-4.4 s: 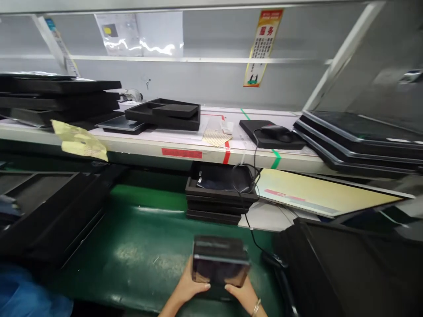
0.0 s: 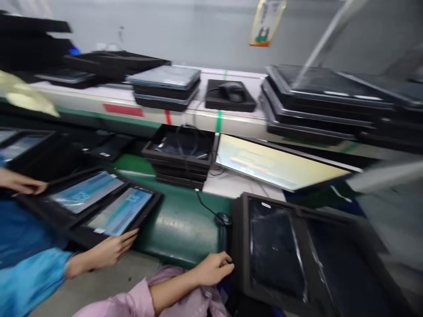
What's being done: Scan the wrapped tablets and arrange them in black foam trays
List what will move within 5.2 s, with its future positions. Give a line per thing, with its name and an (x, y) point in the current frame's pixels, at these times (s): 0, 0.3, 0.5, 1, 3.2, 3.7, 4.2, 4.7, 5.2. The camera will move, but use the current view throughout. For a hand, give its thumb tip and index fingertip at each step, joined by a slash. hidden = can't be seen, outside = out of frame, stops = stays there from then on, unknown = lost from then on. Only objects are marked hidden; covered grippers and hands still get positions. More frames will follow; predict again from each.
black foam tray with two wrapped tablets: (100, 204) (100, 204) (96, 195) (111, 192) hidden (161, 221) stops
left hand: (230, 264)/(230, 259) (165, 235)/(169, 228) (150, 222)/(149, 209) (166, 227)/(167, 217) unknown

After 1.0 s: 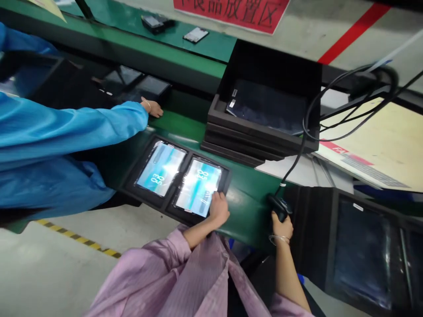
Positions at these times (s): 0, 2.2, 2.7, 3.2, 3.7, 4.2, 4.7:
black foam tray with two wrapped tablets: (178, 179) hidden (223, 206) stops
black corded barcode scanner: (280, 209) (284, 218) stops
right hand: (273, 212)/(279, 214) (383, 216)/(382, 196) outside outside outside outside outside

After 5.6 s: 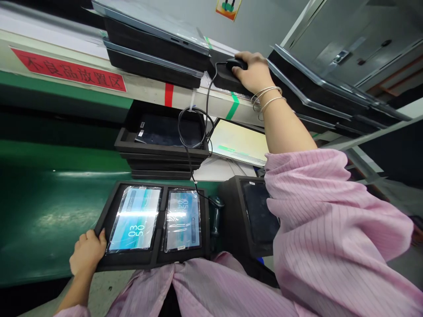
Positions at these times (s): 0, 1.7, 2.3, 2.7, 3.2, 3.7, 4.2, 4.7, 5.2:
black foam tray with two wrapped tablets: (159, 223) (159, 223) (160, 221) (158, 221) (159, 221) (159, 223) (159, 222) (168, 221) (174, 217)
black corded barcode scanner: (216, 210) (216, 210) (216, 210) (217, 206) (194, 258) (193, 259) (197, 257) (195, 255) (164, 206)
black computer mouse: (237, 65) (238, 65) (244, 70) stops
left hand: (104, 229)/(94, 236) (104, 229)/(93, 236) (104, 229)/(92, 235) (104, 229)/(92, 234) (104, 229)/(92, 234) (104, 229)/(91, 235) (104, 229)/(92, 235) (114, 233)/(101, 239) (123, 235)/(117, 240)
right hand: (233, 69)/(236, 55) (234, 71)/(237, 56) (222, 208)/(227, 195) (213, 217)/(215, 212) (196, 285)/(196, 262) (195, 285)/(198, 261) (197, 280)/(200, 261) (196, 276)/(198, 262) (161, 211)/(168, 203)

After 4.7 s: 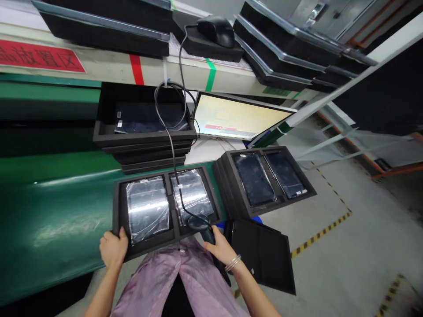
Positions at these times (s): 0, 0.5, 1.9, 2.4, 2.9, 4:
black corded barcode scanner: (202, 227) (163, 192) (159, 186) (159, 185) (158, 186) (163, 185)
left hand: (121, 227)/(110, 236) (130, 227)/(126, 233) stops
right hand: (205, 243)/(206, 232) (161, 197)/(166, 189) (156, 188)/(161, 184) (156, 187)/(161, 183) (156, 190)/(162, 184) (162, 188)/(167, 183)

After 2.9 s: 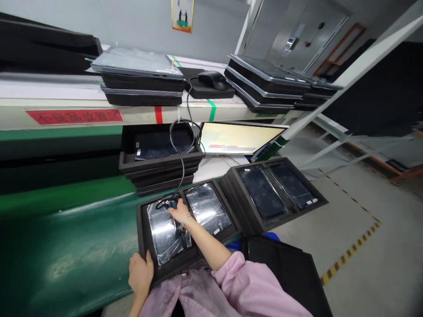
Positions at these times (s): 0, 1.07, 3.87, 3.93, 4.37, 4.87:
black foam tray with two wrapped tablets: (188, 224) (187, 223) (296, 186) (296, 185) (292, 187) (286, 185)
black corded barcode scanner: (171, 206) (175, 204) (216, 201) stops
left hand: (146, 249)/(142, 257) (144, 249)/(141, 258) (264, 207)/(245, 197) (264, 208)/(246, 197) (270, 212)/(244, 202) (273, 219)/(246, 208)

